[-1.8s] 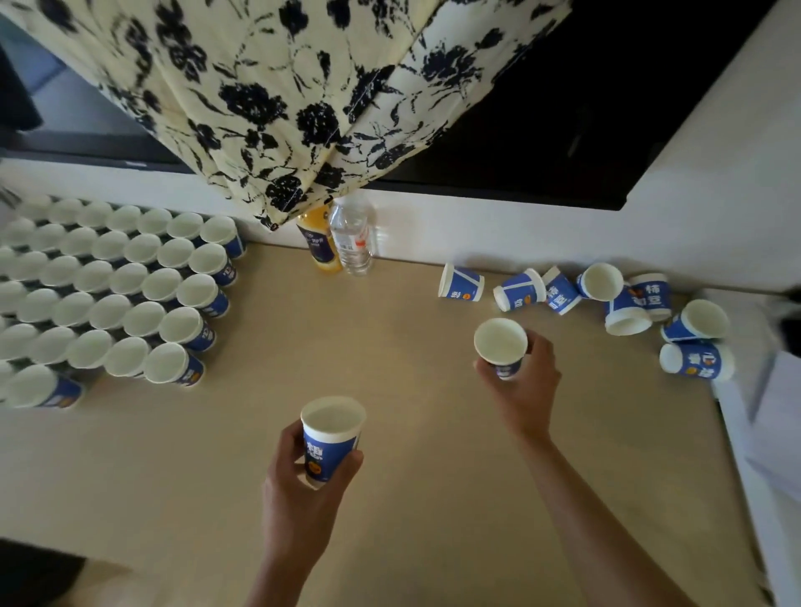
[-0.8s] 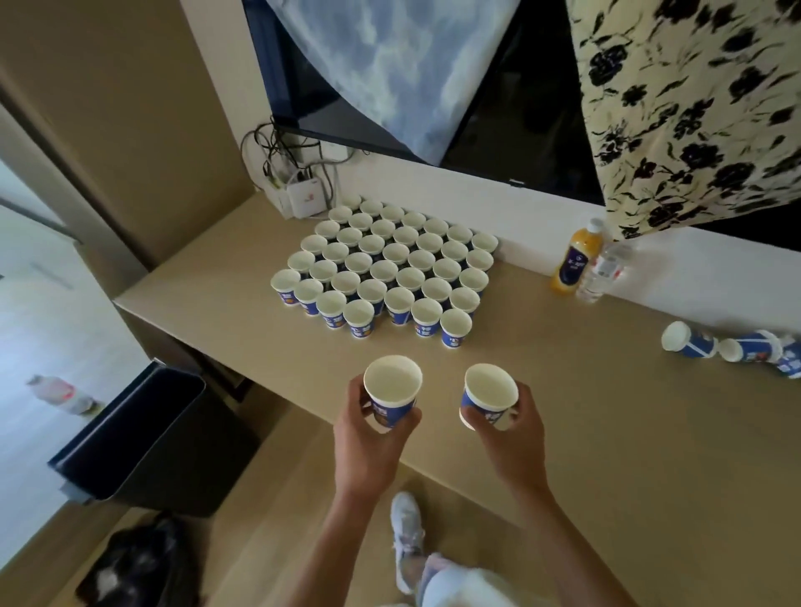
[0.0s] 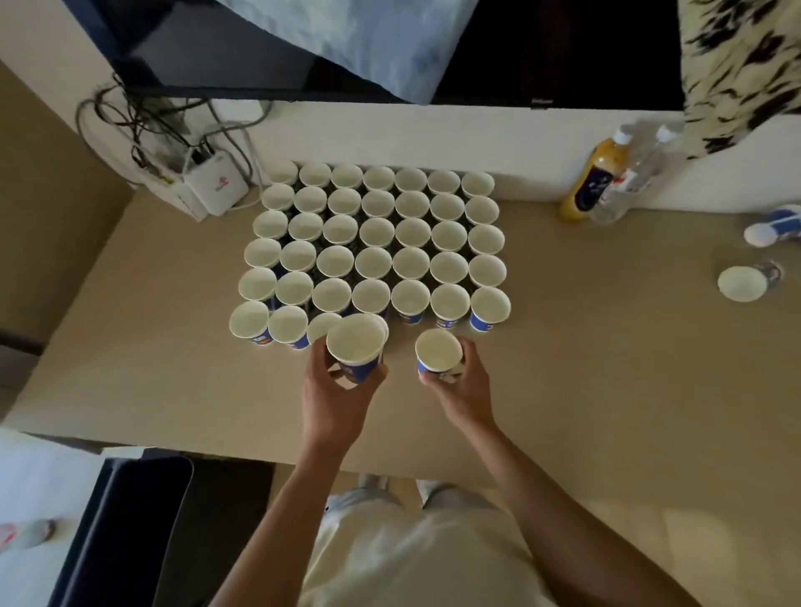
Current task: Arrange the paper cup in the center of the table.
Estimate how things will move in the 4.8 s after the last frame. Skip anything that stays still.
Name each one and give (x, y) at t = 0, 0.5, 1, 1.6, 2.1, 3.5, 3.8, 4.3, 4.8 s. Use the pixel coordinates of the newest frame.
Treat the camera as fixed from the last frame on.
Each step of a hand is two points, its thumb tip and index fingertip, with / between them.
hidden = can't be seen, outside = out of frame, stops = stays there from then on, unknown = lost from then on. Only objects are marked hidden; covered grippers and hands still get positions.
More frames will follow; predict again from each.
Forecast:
blue and white paper cup: (438, 354) (418, 341) (413, 340) stops
blue and white paper cup: (355, 347) (340, 332) (341, 328) (434, 334) (473, 338) (449, 338) stops
left hand: (386, 368)/(352, 335) (360, 356)/(335, 325) (358, 353)/(335, 318) (446, 359)/(422, 314) (429, 374)/(412, 325) (421, 367)/(408, 326) (499, 379)/(492, 341) (771, 431)/(761, 389) outside
right hand: (420, 373)/(444, 343) (405, 358)/(429, 331) (402, 362)/(427, 332) (443, 353)/(457, 316) (458, 350)/(485, 326) (459, 391)/(502, 363) (524, 397)/(570, 377) outside outside

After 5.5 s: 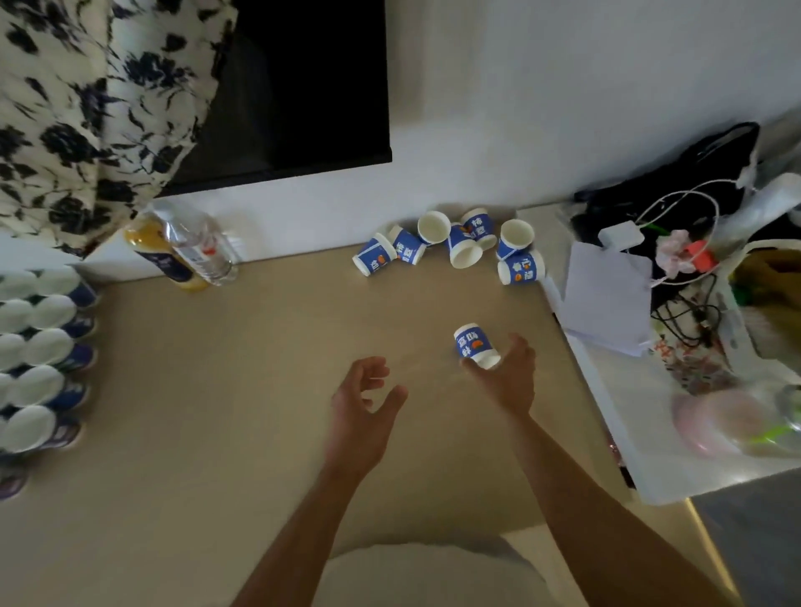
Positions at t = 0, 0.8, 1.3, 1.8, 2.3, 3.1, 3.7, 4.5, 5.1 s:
blue and white paper cup: (476, 345) (487, 330) (467, 332) (430, 353) (404, 364) (239, 492) outside outside outside
blue and white paper cup: (521, 268) (521, 268) (521, 268) (521, 265) (504, 278) (355, 403) (109, 571) (42, 500) (35, 478)
left hand: (401, 387)/(387, 363) (477, 366)/(459, 312) (490, 352)/(465, 311) (462, 366)/(434, 322) (438, 375)/(404, 342) (280, 510)/(214, 495) outside outside outside
right hand: (461, 361)/(508, 338) (483, 342)/(489, 302) (505, 279)/(498, 280) (505, 268)/(519, 266) (494, 273)/(515, 277) (337, 444)/(357, 395) outside/(97, 563) (26, 536)/(47, 484) (26, 505)/(45, 462)

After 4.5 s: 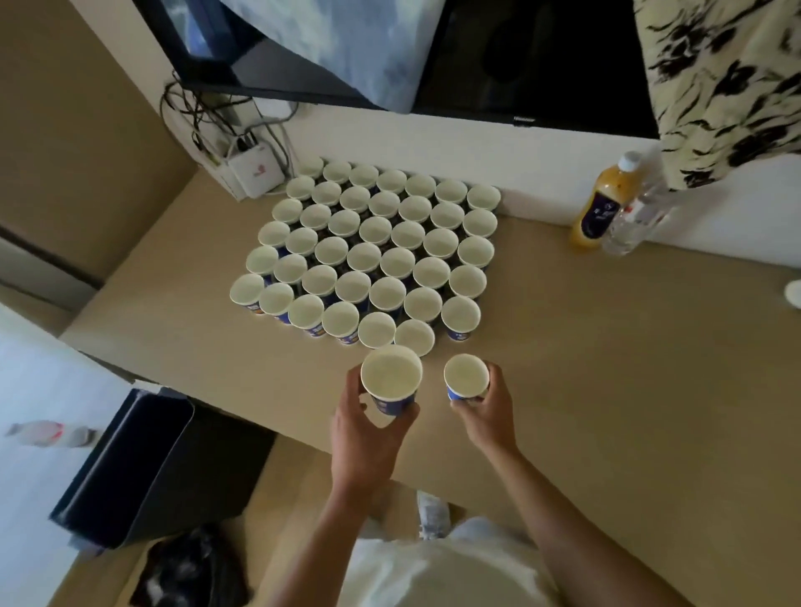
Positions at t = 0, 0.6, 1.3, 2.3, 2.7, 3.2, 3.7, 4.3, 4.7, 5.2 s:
blue and white paper cup: (392, 379) (369, 345) (340, 304) (224, 329) (234, 328) (236, 324) (236, 323) (236, 323) (236, 323) hidden
blue and white paper cup: (466, 379) (455, 357) stops
left hand: (417, 404)/(383, 368) (387, 375)/(364, 337) (362, 334)/(336, 297) (241, 346)/(224, 324) (248, 345)/(232, 324) (250, 342)/(234, 318) (234, 365)/(211, 325) (299, 312)/(287, 271) (527, 427)/(522, 378) outside
right hand: (450, 402)/(473, 369) (441, 375)/(463, 348) (469, 351)/(503, 313) (275, 314)/(292, 277) (286, 325)/(300, 287) (291, 333)/(307, 298) (300, 342)/(319, 309) (377, 357)/(409, 332) (567, 449)/(634, 437) outside

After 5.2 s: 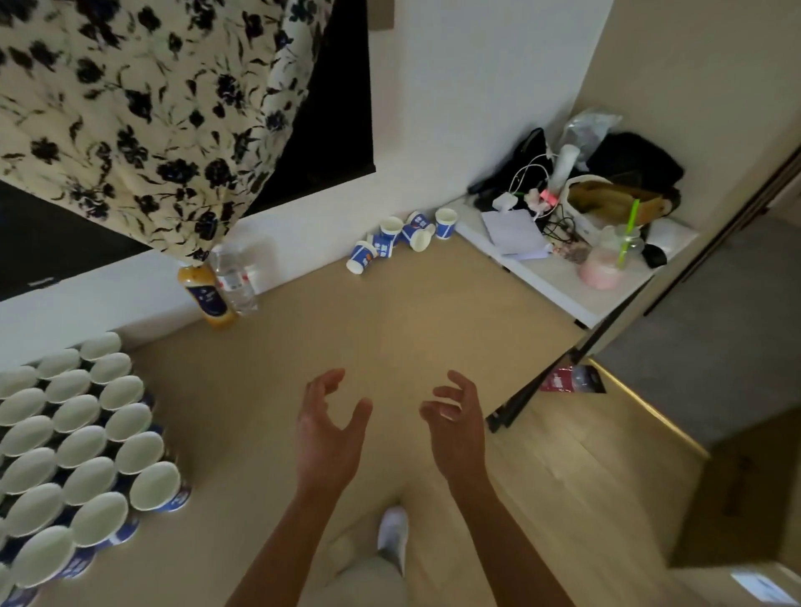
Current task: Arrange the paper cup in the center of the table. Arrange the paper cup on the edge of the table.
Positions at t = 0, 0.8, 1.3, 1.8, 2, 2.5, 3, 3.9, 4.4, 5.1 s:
blue and white paper cup: (446, 223) (446, 223) (445, 221) (441, 229) (444, 234) (455, 230) (435, 257) (413, 281) (376, 363) outside
blue and white paper cup: (389, 229) (389, 229) (389, 229) (389, 229) (389, 229) (389, 229) (390, 228) (416, 235) (395, 308) (225, 469)
left hand: (366, 399)/(344, 372) (438, 284)/(422, 271) (447, 258)/(429, 249) (459, 260)/(441, 250) (468, 253)/(445, 242) (476, 224)/(446, 219) (455, 252)/(428, 242) (436, 271)/(405, 268) (406, 350)/(366, 351) (226, 578)/outside
right hand: (425, 407)/(444, 375) (470, 293)/(472, 273) (449, 232)/(449, 206) (446, 230)/(438, 211) (447, 233)/(437, 212) (462, 216)/(437, 203) (389, 237)/(398, 218) (413, 240)/(419, 223) (395, 328)/(396, 288) (218, 513)/(221, 447)

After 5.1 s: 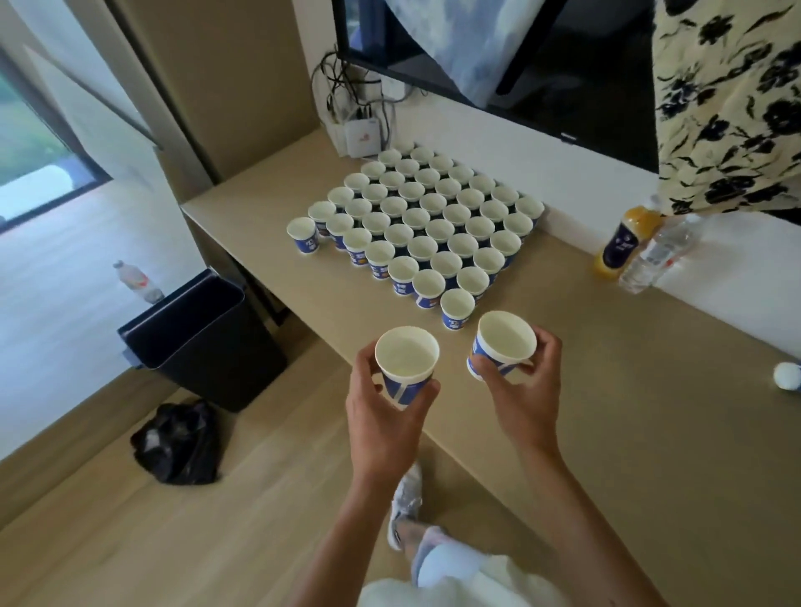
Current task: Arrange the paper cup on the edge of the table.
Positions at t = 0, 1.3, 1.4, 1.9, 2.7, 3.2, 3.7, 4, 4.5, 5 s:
blue and white paper cup: (407, 364) (321, 264) (323, 264) (325, 264) (330, 256) (321, 239) stops
blue and white paper cup: (501, 344) (340, 218) (337, 222) (327, 229) (330, 244) (335, 255) stops
left hand: (438, 385)/(396, 346) (328, 272)/(313, 252) (328, 272)/(315, 251) (326, 274)/(312, 260) (325, 264)/(313, 260) (306, 241)/(304, 239) (298, 228)/(297, 227) (298, 227)/(298, 227) (306, 230)/(304, 227) (377, 231)/(377, 231)
right hand: (472, 356)/(518, 331) (326, 229)/(360, 221) (323, 234)/(356, 223) (315, 239)/(349, 233) (320, 259)/(351, 245) (325, 266)/(353, 258) (330, 272)/(352, 259) (330, 272)/(352, 258) (324, 284)/(359, 273) (388, 286)/(425, 282)

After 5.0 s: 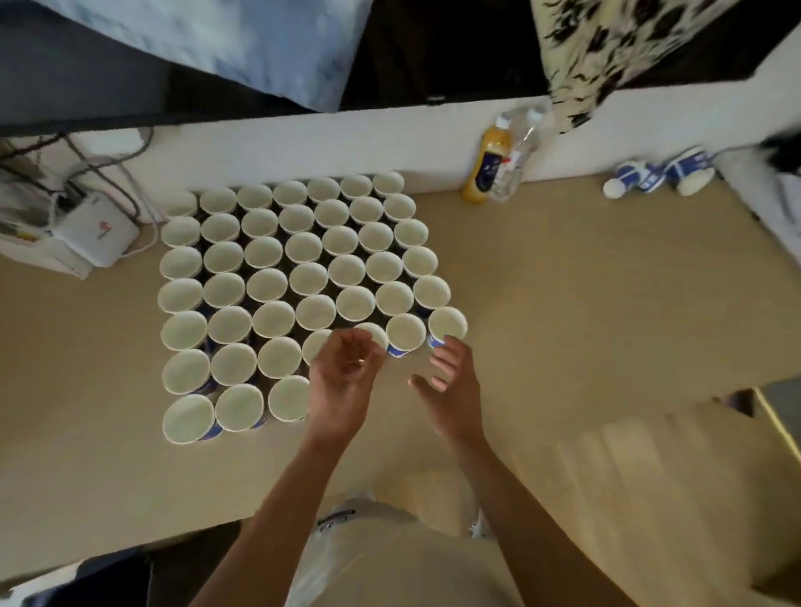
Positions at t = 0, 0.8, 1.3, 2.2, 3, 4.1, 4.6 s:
blue and white paper cup: (623, 179) (623, 179) (623, 179) (620, 179) (689, 180) (701, 246) (686, 333)
blue and white paper cup: (650, 178) (650, 178) (650, 178) (650, 178) (650, 178) (643, 202) (676, 288)
left hand: (380, 347)/(373, 346) (725, 356)/(712, 344) (719, 277)/(721, 270) (674, 224)/(665, 217) (720, 177)/(683, 168) (739, 242)/(692, 235) (723, 331)/(684, 315)
right hand: (409, 379)/(440, 341) (727, 343)/(742, 329) (740, 290)/(752, 279) (622, 159)/(629, 187) (699, 193)/(685, 175) (646, 214)/(647, 187) (685, 311)/(673, 274)

